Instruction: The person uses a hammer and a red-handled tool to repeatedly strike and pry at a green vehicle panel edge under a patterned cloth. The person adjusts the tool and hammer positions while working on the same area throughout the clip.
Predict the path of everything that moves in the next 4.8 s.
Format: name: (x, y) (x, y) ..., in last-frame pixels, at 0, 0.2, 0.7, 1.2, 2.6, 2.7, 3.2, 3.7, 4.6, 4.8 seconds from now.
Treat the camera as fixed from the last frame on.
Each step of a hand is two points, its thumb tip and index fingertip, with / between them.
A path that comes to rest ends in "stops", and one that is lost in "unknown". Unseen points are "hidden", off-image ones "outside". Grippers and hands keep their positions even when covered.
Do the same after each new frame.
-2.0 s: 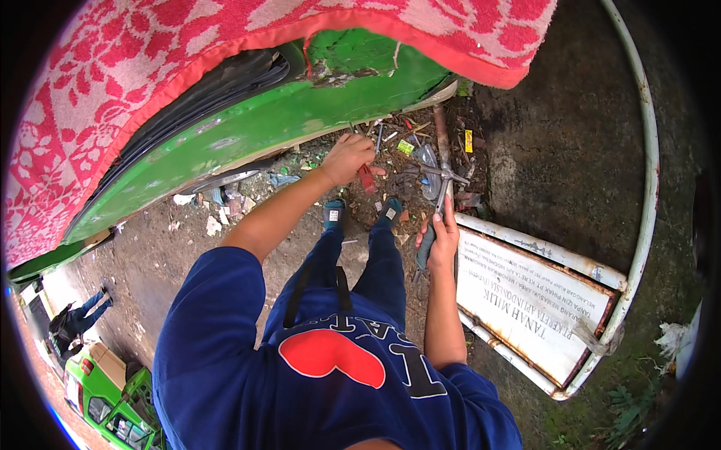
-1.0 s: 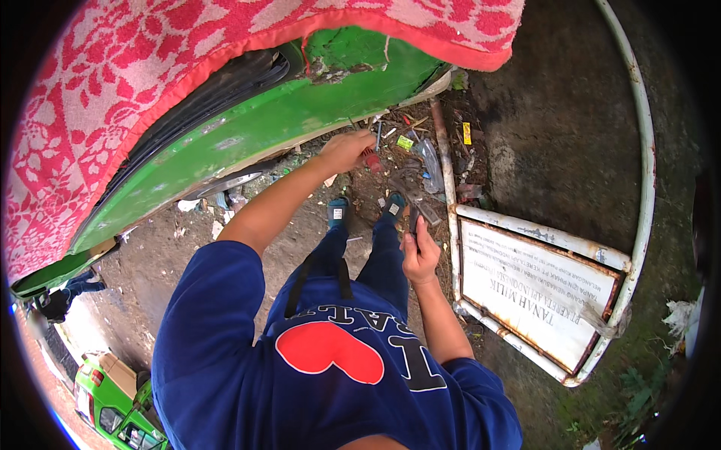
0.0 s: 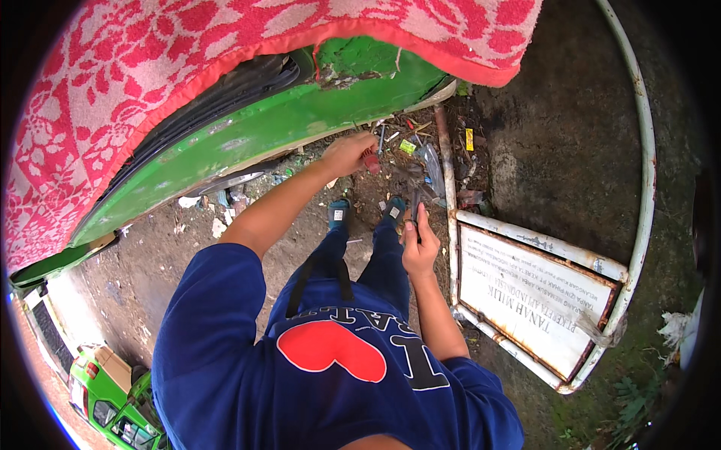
metal hammer with grey grip: (415, 207) (415, 207) (395, 193) (406, 203) (414, 208) (405, 185) (412, 201) (416, 201) (417, 209) (412, 200)
left hand: (368, 161)/(370, 150) (366, 159)/(369, 149) (370, 149)/(369, 141) (367, 149)/(368, 142) (375, 152)/(374, 142) (375, 151)/(374, 142) (362, 160)/(363, 149) (366, 166)/(370, 149) (376, 151)/(382, 140) (373, 156)/(379, 145)
right hand: (408, 225)/(418, 204) (409, 224)/(419, 202) (396, 217)/(402, 196) (399, 222)/(407, 200) (405, 218)/(414, 195) (404, 211)/(411, 188) (407, 222)/(416, 200) (410, 220)/(420, 197) (405, 219)/(412, 197) (406, 215)/(415, 192)

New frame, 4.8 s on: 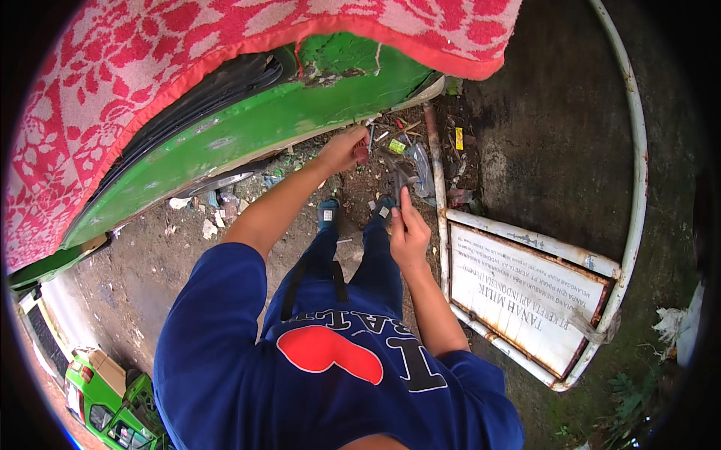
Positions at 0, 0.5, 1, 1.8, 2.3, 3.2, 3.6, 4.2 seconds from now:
metal hammer with grey grip: (399, 193) (407, 196) (404, 203) (408, 202) (404, 200) (347, 166) (363, 197) (370, 198)
red-handled screwdriver: (360, 150) (361, 145) (364, 143) (354, 149) (339, 151) (335, 135) (331, 147) (335, 154)
left hand: (360, 150)/(366, 140) (360, 148)/(369, 136) (367, 143)/(369, 134) (363, 151)/(366, 140) (350, 148)/(353, 148) (347, 137)/(347, 135) (345, 144)/(347, 142) (351, 150)/(352, 148)
right hand: (394, 209)/(402, 186) (400, 217)/(409, 194) (392, 213)/(398, 191) (403, 219)/(413, 196) (399, 217)/(408, 194) (369, 191)/(349, 169) (375, 217)/(368, 194) (382, 220)/(375, 198)

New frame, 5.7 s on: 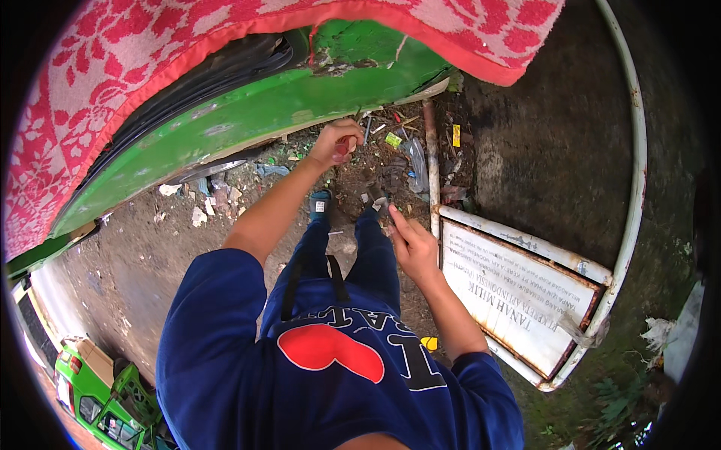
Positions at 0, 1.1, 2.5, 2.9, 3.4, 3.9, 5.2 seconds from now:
metal hammer with grey grip: (386, 209) (410, 188) (389, 174) (401, 186) (395, 187) (365, 193) (385, 180)
left hand: (353, 143)/(357, 144) (353, 139)/(357, 139) (353, 139)/(358, 134) (358, 138)/(361, 138) (359, 135)/(361, 138) (358, 134)/(360, 131) (364, 130)/(369, 130)
right hand: (392, 229)/(389, 207) (408, 212)/(412, 190) (396, 196)/(395, 173) (400, 208)/(403, 185) (395, 211)/(399, 188) (380, 206)/(377, 184) (386, 206)/(389, 182)

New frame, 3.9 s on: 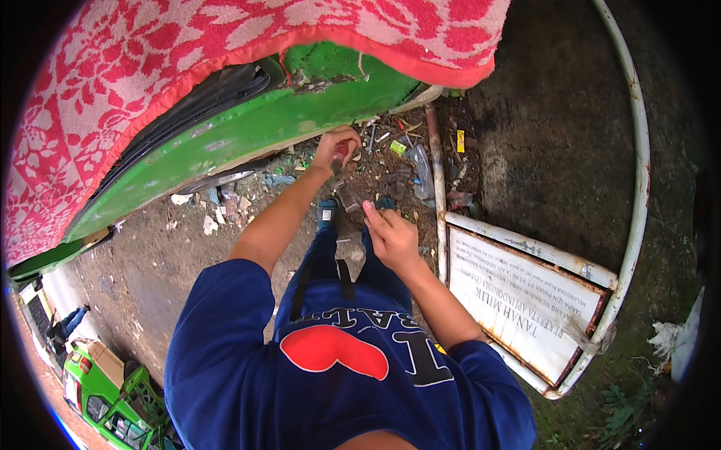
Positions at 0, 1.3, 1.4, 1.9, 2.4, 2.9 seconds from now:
metal hammer with grey grip: (356, 205) (374, 191) (374, 191) (380, 198) (361, 207) (378, 216)
red-handled screwdriver: (341, 148) (344, 147) (346, 149) (356, 158) stops
left hand: (353, 147)/(355, 144) (359, 143)/(363, 143) (359, 145)/(363, 144) (363, 157)/(369, 154) (366, 147)/(369, 145) (363, 150)/(367, 149)
right hand: (372, 217)/(367, 196) (376, 217)/(378, 194) (376, 216)/(378, 192) (382, 223)/(384, 200) (374, 230)/(368, 211) (384, 237)/(384, 215)

